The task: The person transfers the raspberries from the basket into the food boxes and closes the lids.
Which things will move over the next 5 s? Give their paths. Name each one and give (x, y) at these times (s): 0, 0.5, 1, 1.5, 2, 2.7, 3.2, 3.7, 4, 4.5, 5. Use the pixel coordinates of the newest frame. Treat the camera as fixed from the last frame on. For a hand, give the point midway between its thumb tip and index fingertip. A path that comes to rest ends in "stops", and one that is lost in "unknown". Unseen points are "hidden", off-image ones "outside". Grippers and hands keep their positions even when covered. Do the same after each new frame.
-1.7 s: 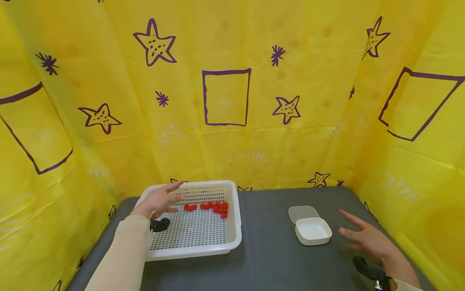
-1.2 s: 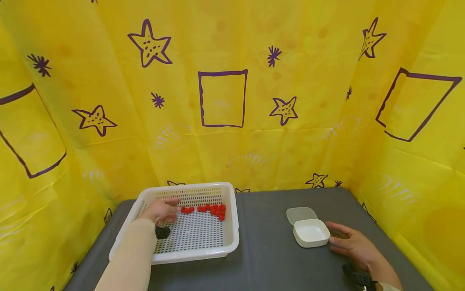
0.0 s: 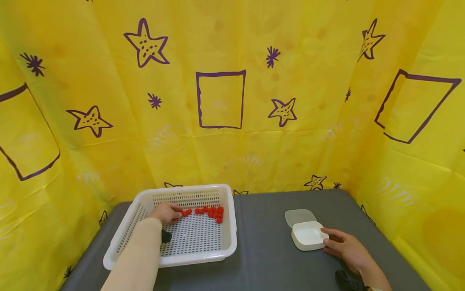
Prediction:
red raspberry: (181, 212) (180, 212) (177, 209) (188, 195) (238, 188) (292, 221) (295, 224) (298, 224) (299, 224) (296, 231) (293, 239)
left hand: (177, 215) (176, 217) (173, 212) (184, 194) (236, 188) (291, 224) (296, 227) (298, 226) (300, 225) (305, 223) (279, 163)

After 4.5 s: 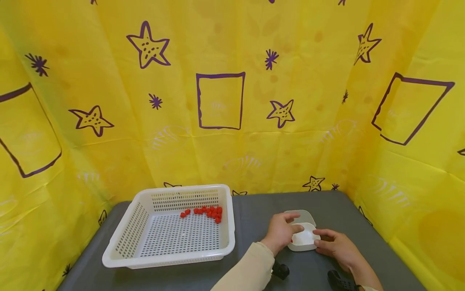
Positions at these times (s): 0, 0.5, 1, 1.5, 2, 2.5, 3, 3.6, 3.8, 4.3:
red raspberry: (183, 215) (183, 215) (183, 215) (183, 215) (183, 215) (184, 214) (185, 213) (184, 205) (187, 195) (224, 174)
left hand: (302, 223) (276, 163) (186, 170) (176, 203) (176, 212) (182, 216) (181, 217) (181, 206) (184, 195) (220, 175)

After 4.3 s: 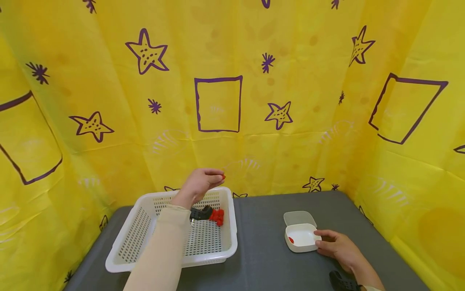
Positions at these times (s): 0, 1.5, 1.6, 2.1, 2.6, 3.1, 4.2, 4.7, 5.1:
red raspberry: (223, 176) (302, 231) (302, 232) (313, 243) stops
left hand: (220, 177) (303, 233) (303, 233) (308, 224) (274, 167) (199, 169) (186, 210) (187, 215) (188, 217)

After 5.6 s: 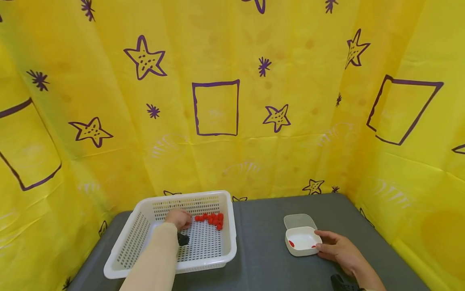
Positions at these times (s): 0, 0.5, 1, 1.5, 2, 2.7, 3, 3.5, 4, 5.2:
red raspberry: (189, 221) (194, 209) (224, 189) (276, 203) (297, 225) (303, 233) (309, 236) stops
left hand: (187, 222) (192, 207) (221, 190) (276, 204) (298, 228) (303, 237) (306, 236) (293, 190) (218, 169) (186, 214)

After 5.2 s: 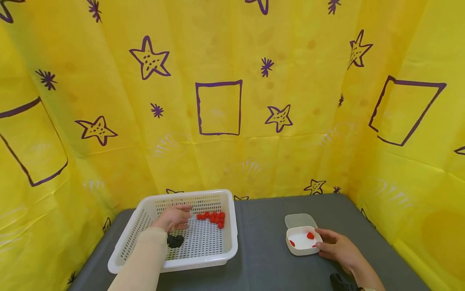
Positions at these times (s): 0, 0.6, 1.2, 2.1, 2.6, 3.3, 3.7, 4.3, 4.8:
red raspberry: (199, 217) (199, 217) (199, 215) (199, 216) (204, 202) (275, 213) (291, 231) (296, 232) (295, 234)
left hand: (188, 212) (196, 215) (196, 219) (193, 224) (200, 205) (276, 217) (292, 235) (296, 236) (301, 235)

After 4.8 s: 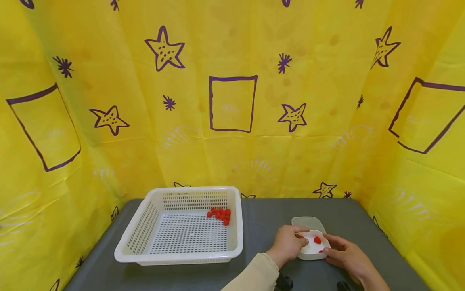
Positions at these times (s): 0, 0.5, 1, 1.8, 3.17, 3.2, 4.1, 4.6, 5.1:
red raspberry: (209, 214) (209, 214) (209, 214) (209, 214) (209, 214) (209, 213) (246, 190) (295, 220) (306, 240)
left hand: (309, 239) (299, 189) (219, 178) (204, 214) (205, 215) (205, 214) (243, 191) (293, 221) (306, 243)

